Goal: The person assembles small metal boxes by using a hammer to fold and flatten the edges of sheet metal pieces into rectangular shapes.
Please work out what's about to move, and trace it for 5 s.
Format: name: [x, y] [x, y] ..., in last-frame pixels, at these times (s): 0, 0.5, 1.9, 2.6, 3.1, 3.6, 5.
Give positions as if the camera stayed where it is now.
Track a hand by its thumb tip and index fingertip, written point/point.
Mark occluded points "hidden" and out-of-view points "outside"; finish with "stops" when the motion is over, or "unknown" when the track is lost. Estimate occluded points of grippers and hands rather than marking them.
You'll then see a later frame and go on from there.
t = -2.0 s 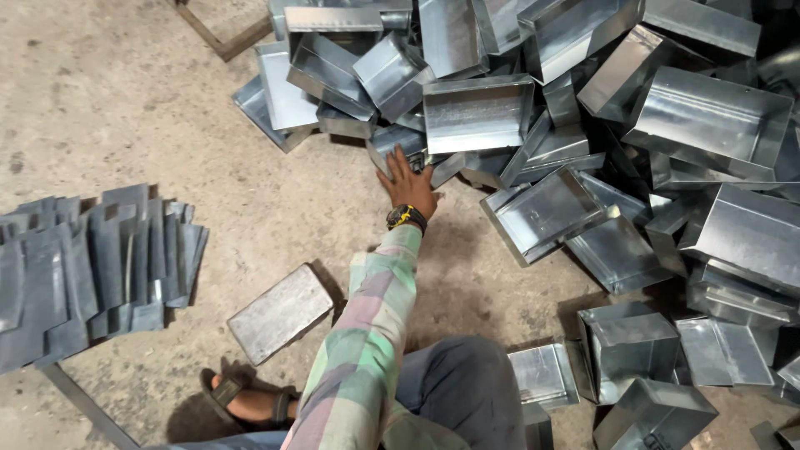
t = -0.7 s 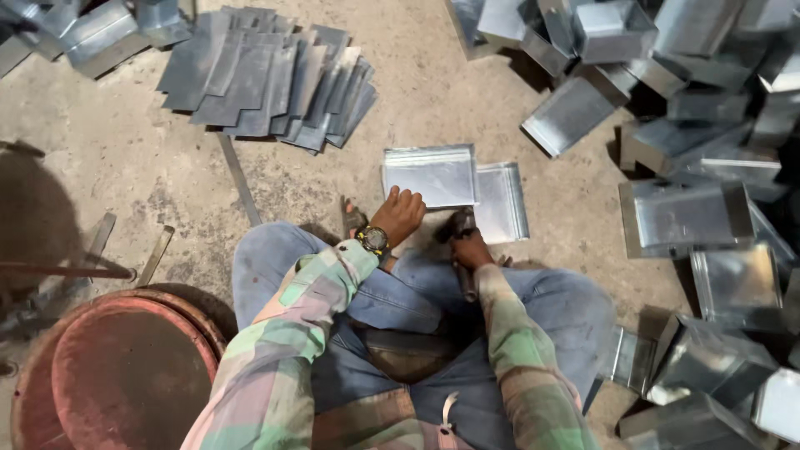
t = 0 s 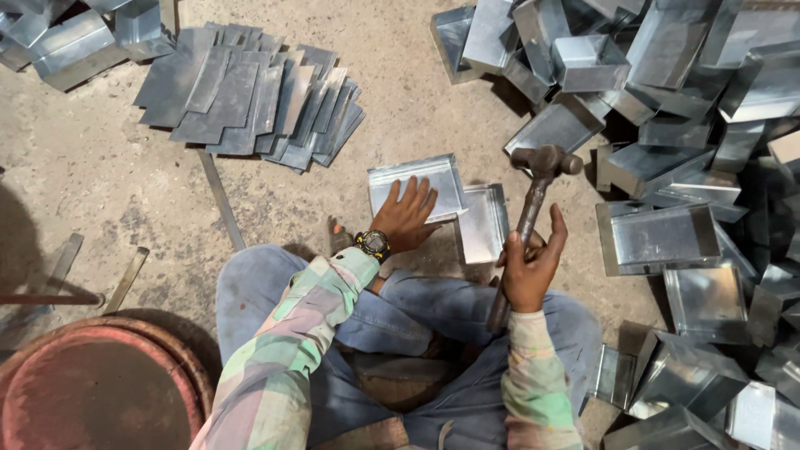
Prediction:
ball-peen hammer: [531, 210] [511, 220] [493, 206] [497, 208] [483, 217] [477, 205] [516, 215]
folded sheet metal tray with printed logo: [415, 191] [416, 176] [414, 206] [419, 172] [413, 170] [410, 176] [413, 192]
left hand: [438, 225]/[431, 187] [418, 174]/[390, 141] [413, 211]/[395, 176] [430, 188]/[398, 142] [425, 184]/[394, 140] [424, 193]/[404, 168] [421, 194]/[414, 179]
right hand: [512, 234]/[546, 210] [505, 236]/[500, 221] [488, 219]/[489, 213] [495, 229]/[495, 215] [478, 227]/[479, 217] [476, 223]/[483, 212] [512, 245]/[511, 216]

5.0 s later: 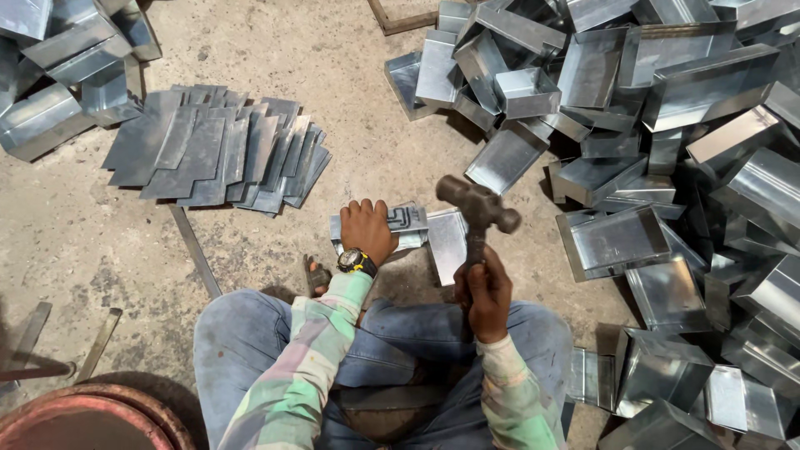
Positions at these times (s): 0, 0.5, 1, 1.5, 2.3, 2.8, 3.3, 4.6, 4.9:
ball-peen hammer: [476, 240] [514, 251] [433, 243] [407, 247] [449, 241] [481, 237] [435, 233] [478, 254] [498, 294]
folded sheet metal tray with printed logo: [381, 228] [380, 232] [394, 228] [402, 229] [379, 232] [365, 236] [363, 233] [383, 236] [397, 229]
left hand: [390, 228]/[381, 215] [359, 237]/[333, 207] [364, 242]/[354, 232] [370, 248]/[358, 233] [357, 230]/[354, 198] [374, 235]/[371, 222] [369, 232]/[367, 223] [346, 245]/[318, 222] [363, 255]/[350, 233]
right hand: [476, 268]/[473, 242] [507, 279]/[497, 247] [432, 274]/[425, 252] [412, 271]/[410, 253] [452, 266]/[458, 237] [478, 274]/[498, 235] [441, 257]/[444, 231] [472, 288]/[489, 251] [459, 317]/[488, 285]

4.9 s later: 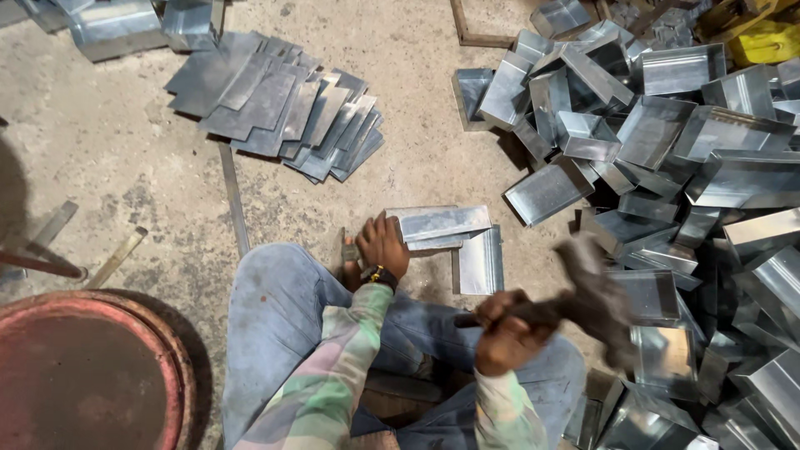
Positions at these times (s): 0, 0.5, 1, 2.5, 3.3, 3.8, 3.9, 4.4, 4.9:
ball-peen hammer: [556, 309] [518, 269] [446, 257] [482, 262] [522, 259] [524, 245] [470, 227] [459, 244] [536, 261]
folded sheet metal tray with printed logo: [438, 226] [440, 225] [441, 223] [424, 229] [454, 222] [453, 225] [455, 226] [448, 225] [431, 264]
left hand: [399, 242]/[393, 218] [401, 234]/[395, 220] [401, 234]/[395, 216] [393, 239]/[387, 221] [427, 231]/[427, 209] [419, 239]/[415, 220] [419, 239]/[414, 219] [421, 243]/[412, 223] [421, 257]/[406, 262]
right hand: [515, 321]/[545, 298] [490, 305]/[509, 264] [450, 292]/[461, 257] [471, 283]/[485, 259] [510, 286]/[516, 263] [497, 267]/[510, 247] [462, 256]/[472, 231] [461, 270]/[467, 252] [530, 270]/[533, 260]

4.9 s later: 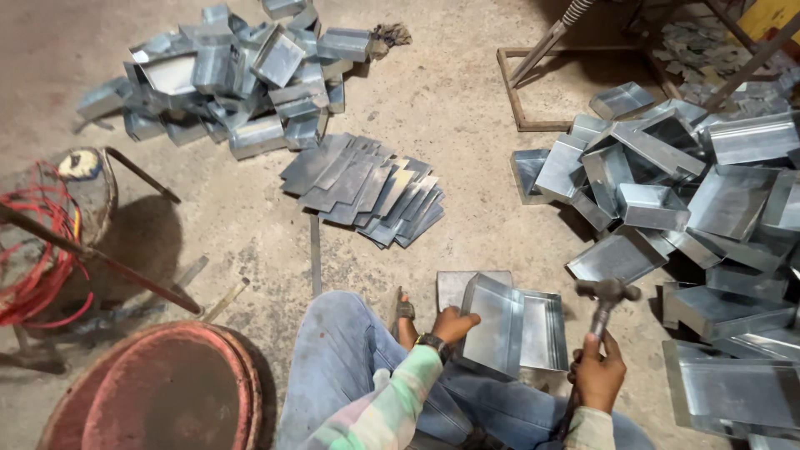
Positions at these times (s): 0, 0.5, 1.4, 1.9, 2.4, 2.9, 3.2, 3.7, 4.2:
ball-peen hammer: [598, 328] [612, 358] [592, 361] [589, 349] [595, 350] [615, 347] [606, 340] [593, 314] [546, 314]
folded sheet metal tray with printed logo: [490, 325] [325, 43] [309, 78] stops
folded sheet metal tray: [541, 330] [541, 330] [541, 330] [541, 330] [542, 327] [516, 282] [485, 290] [487, 266] [484, 268]
rectangular metal anvil block: [465, 290] [465, 290] [478, 291] [479, 294] [488, 294] stops
left hand: [478, 315]/[465, 320] [310, 88]/[317, 92] [439, 264]/[440, 267] [435, 270]/[434, 272] [530, 376]/[532, 359] [538, 333]/[538, 328] [537, 320]/[517, 304] [496, 262]/[478, 233] [493, 276]/[477, 243]
right hand: [590, 336]/[596, 327] [605, 358]/[602, 357] [585, 360]/[586, 356] [583, 351]/[579, 347] [582, 349]/[583, 348] [594, 333]/[606, 339] [585, 340]/[601, 335] [568, 341]/[595, 321] [536, 337]/[555, 321]

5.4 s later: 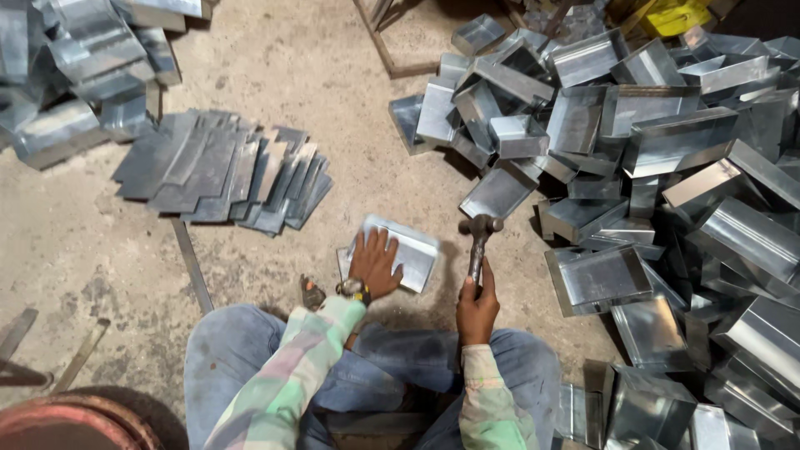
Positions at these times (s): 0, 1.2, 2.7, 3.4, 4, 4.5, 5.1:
ball-peen hammer: [476, 259] [441, 263] [454, 262] [449, 253] [449, 257] [413, 266] [406, 269]
folded sheet metal tray: [396, 254] [378, 233] [383, 250] [380, 252] [382, 254] [399, 250] [398, 254]
left hand: [395, 269]/[391, 240] [392, 243]/[370, 208] [377, 225]/[377, 224] [388, 253]/[380, 229] [380, 249]/[376, 226] [359, 268]/[348, 252] [357, 267]/[349, 248]
right hand: [470, 279]/[484, 258] [439, 282]/[450, 262] [453, 286]/[462, 266] [454, 278]/[455, 255] [451, 285]/[454, 260] [411, 288]/[419, 263] [411, 295]/[415, 270]

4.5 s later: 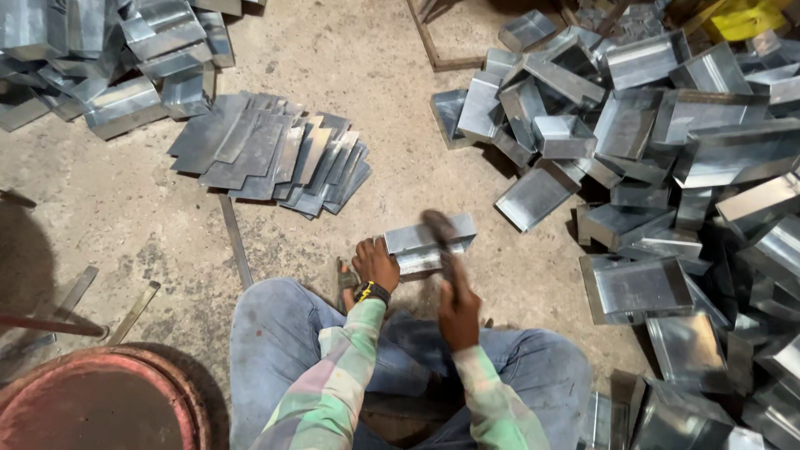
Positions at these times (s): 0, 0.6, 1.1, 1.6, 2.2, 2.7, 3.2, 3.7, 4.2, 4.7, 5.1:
ball-peen hammer: [446, 256] [439, 258] [469, 249] [504, 256] [499, 249] [534, 277] [517, 274] [500, 252] [423, 240] [467, 235] [494, 251]
folded sheet metal tray: [430, 243] [428, 246] [421, 243] [419, 246] [418, 240] [406, 242] [406, 243] [430, 228] [438, 228] [430, 230] [416, 242]
left hand: [390, 256]/[380, 240] [387, 256]/[381, 236] [384, 247]/[381, 229] [414, 227]/[414, 221] [391, 235]/[386, 220] [409, 240]/[409, 228] [409, 241]/[408, 229] [411, 248]/[405, 223] [413, 252]/[402, 236] [407, 241]/[404, 223] [423, 239]/[422, 224]
right hand: [443, 278]/[452, 254] [442, 284]/[448, 261] [471, 273]/[476, 257] [494, 282]/[511, 252] [495, 280]/[509, 253] [508, 298]/[527, 270] [506, 301]/[511, 275] [494, 284]/[491, 262] [435, 264]/[440, 250] [467, 269]/[468, 255] [490, 274]/[489, 267]

